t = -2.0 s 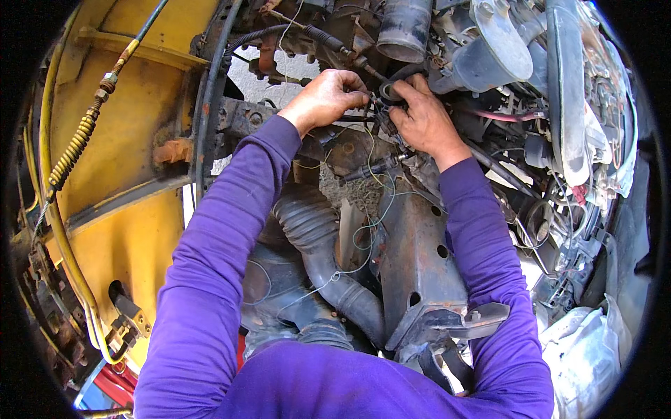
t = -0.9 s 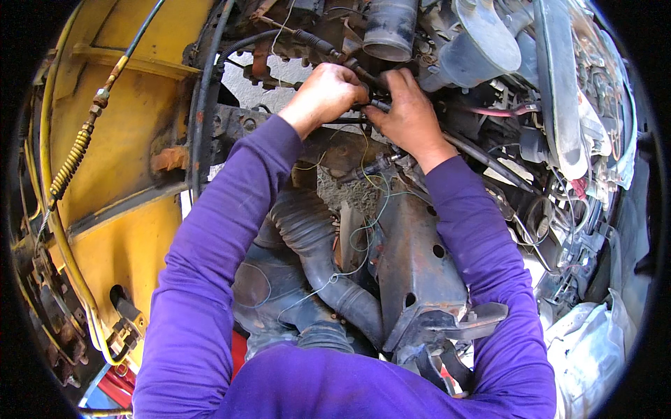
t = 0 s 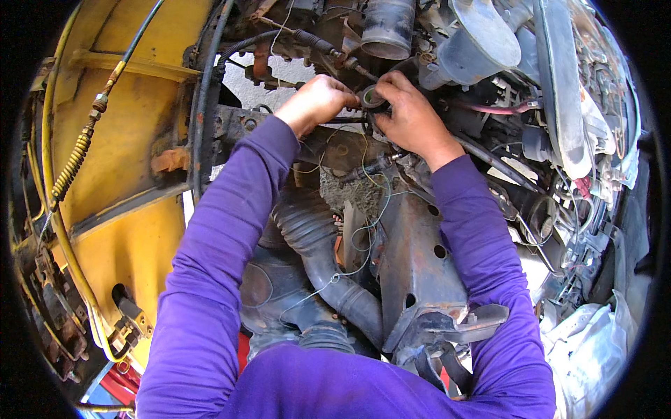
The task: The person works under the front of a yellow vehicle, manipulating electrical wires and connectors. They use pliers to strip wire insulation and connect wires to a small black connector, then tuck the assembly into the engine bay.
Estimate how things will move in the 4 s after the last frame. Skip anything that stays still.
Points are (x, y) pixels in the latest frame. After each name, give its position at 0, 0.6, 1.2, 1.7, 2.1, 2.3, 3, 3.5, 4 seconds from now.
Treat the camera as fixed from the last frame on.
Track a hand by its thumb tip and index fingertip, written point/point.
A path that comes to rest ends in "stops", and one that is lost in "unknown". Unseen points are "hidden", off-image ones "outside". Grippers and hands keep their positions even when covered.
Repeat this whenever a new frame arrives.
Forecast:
roll of black electrical tape: (372, 97) (365, 94) (365, 92) (365, 90) (357, 109) (352, 110) (363, 85) (346, 105) (355, 84)
left hand: (352, 100)/(351, 102) (351, 102)/(350, 102) (355, 106)/(349, 103) (347, 104)/(343, 104) (352, 93)/(344, 92) (359, 89)/(351, 90) (352, 102)/(347, 99) (356, 88)/(350, 88) (355, 103)/(345, 96)
right hand: (379, 113)/(372, 91) (365, 110)/(361, 76) (366, 116)/(354, 86) (364, 109)/(367, 89) (362, 113)/(362, 98) (363, 121)/(363, 107) (376, 106)/(367, 83) (356, 128)/(353, 105) (365, 107)/(362, 83)

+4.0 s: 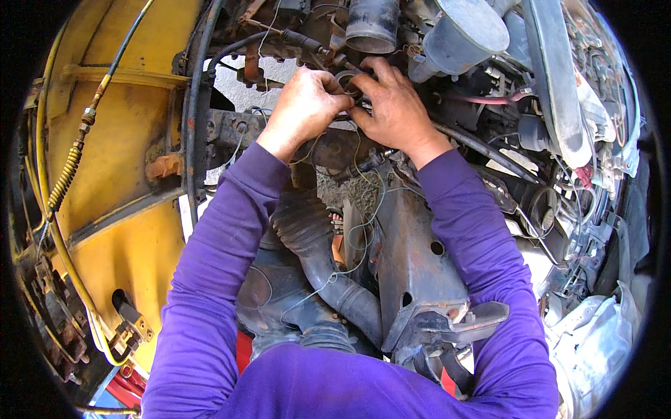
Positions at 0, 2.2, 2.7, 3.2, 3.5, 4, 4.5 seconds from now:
roll of black electrical tape: (347, 82) (342, 99) (337, 97) (361, 82) (363, 88) (337, 103) (359, 83)
left hand: (347, 100)/(338, 94) (333, 117)/(343, 89) (330, 116)/(336, 91) (341, 98)/(335, 89) (349, 102)/(351, 93) (350, 89)/(351, 87) (350, 93)/(345, 93)
right hand: (358, 104)/(354, 80) (364, 117)/(358, 99) (370, 99)/(373, 97) (378, 95)/(376, 82) (374, 103)/(364, 82) (360, 111)/(356, 97) (363, 103)/(362, 79)

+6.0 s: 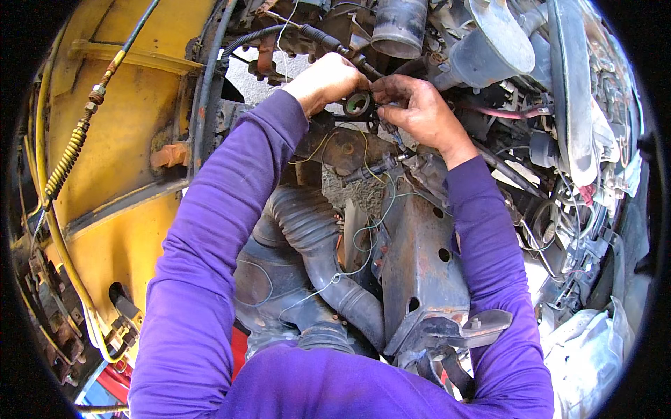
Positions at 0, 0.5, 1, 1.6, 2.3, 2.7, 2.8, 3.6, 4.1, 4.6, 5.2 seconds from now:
roll of black electrical tape: (358, 104) (361, 104) (377, 79) (364, 100) (374, 83) (385, 87) (387, 88) (377, 90) (372, 88) hidden hidden
wire bundle with small connector: hidden (375, 109) (376, 100) (372, 100) (366, 100) (368, 97) (368, 98) (371, 105) (372, 106) (374, 102) (378, 109)
left hand: (369, 83)/(366, 87) (362, 120)/(357, 82) (355, 97)/(351, 84) (359, 89)/(353, 90) (360, 87)/(354, 86) (369, 82)/(359, 83) (374, 84)/(366, 84) (356, 91)/(354, 90) stops
right hand: (381, 113)/(372, 90) (381, 109)/(382, 100) (391, 101)/(391, 86) (372, 111)/(378, 88) (374, 102)/(380, 81) (375, 110)/(373, 91) (377, 103)/(379, 82) (396, 101)/(386, 87) (380, 107)/(387, 105) (389, 100)/(388, 104) (393, 109)/(394, 110)

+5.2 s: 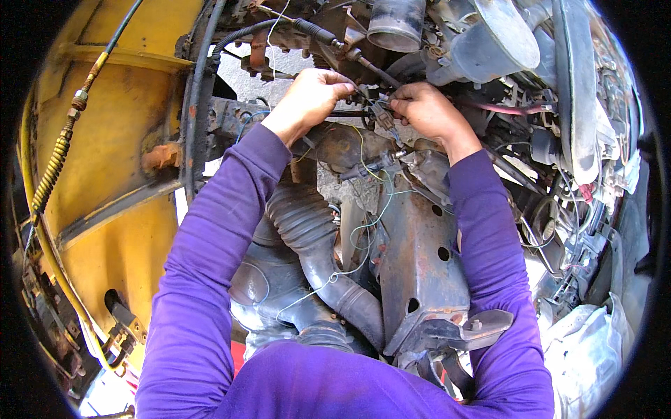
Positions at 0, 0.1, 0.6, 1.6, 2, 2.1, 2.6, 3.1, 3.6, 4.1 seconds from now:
wire bundle with small connector: (374, 104) (374, 104) (367, 102) (370, 101) (368, 103) (369, 101) (370, 104) (367, 97) (371, 91) hidden
left hand: (353, 89)/(351, 87) (352, 90)/(351, 88) (345, 90)/(345, 89) (344, 91)/(345, 92) (346, 89)/(347, 90) (348, 89)/(348, 90) (352, 91)/(353, 88) (351, 91)/(353, 89) (353, 80)/(353, 82) (367, 88)/(360, 86)
right hand: (390, 105)/(391, 105) (391, 105)/(392, 105) (403, 107)/(401, 105) (387, 105)/(381, 99) (390, 102)/(380, 94) (390, 101)/(380, 93) (393, 103)/(380, 86) (378, 99)/(376, 83) (374, 89)/(370, 80) (378, 99)/(381, 73)

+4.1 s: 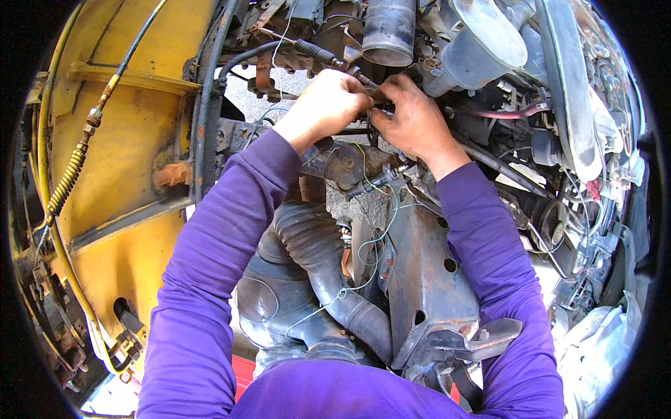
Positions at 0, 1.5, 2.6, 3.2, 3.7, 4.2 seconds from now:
roll of black electrical tape: (379, 96) hidden (374, 119) hidden hidden hidden
wire bundle with small connector: hidden hidden hidden (370, 117) (352, 116) (356, 115)
left hand: (367, 104)/(360, 103) (361, 108)/(356, 107) (362, 102)/(363, 105) (360, 101)/(346, 91) (361, 94)/(354, 88) (329, 91)/(329, 75)
right hand: (378, 115)/(380, 89) (378, 116)/(371, 87) (364, 132)/(371, 103) (383, 118)/(378, 97) (370, 133)/(363, 123) (371, 133)/(365, 122)

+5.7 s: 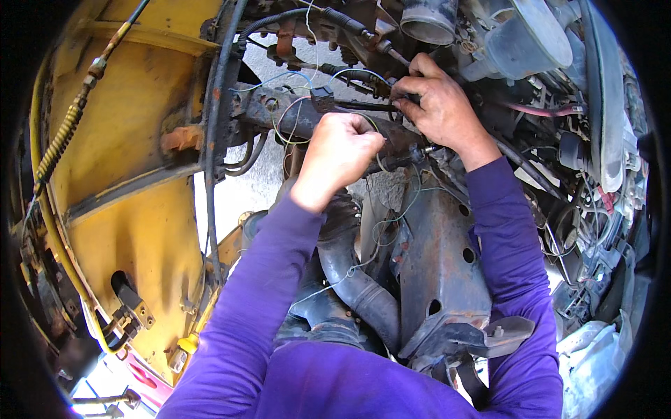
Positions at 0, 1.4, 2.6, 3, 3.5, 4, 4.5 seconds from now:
thin light green wire: (384, 222) (349, 262) (343, 317) (241, 389) (279, 389) hidden hidden
wire bundle with small connector: (388, 90) (389, 86) (393, 86) (392, 74) (391, 76) stops
left hand: (367, 143)/(360, 143) (331, 247)/(332, 240) (329, 342)/(319, 336) outside (247, 391)/(248, 391) (269, 345)/(268, 348) (330, 204)/(322, 181)
right hand: (401, 103)/(399, 92) (399, 94)/(399, 86) (396, 95)/(395, 87) (400, 85)/(397, 70) (426, 62)/(423, 49) (415, 74)/(416, 56) (400, 94)/(398, 82)

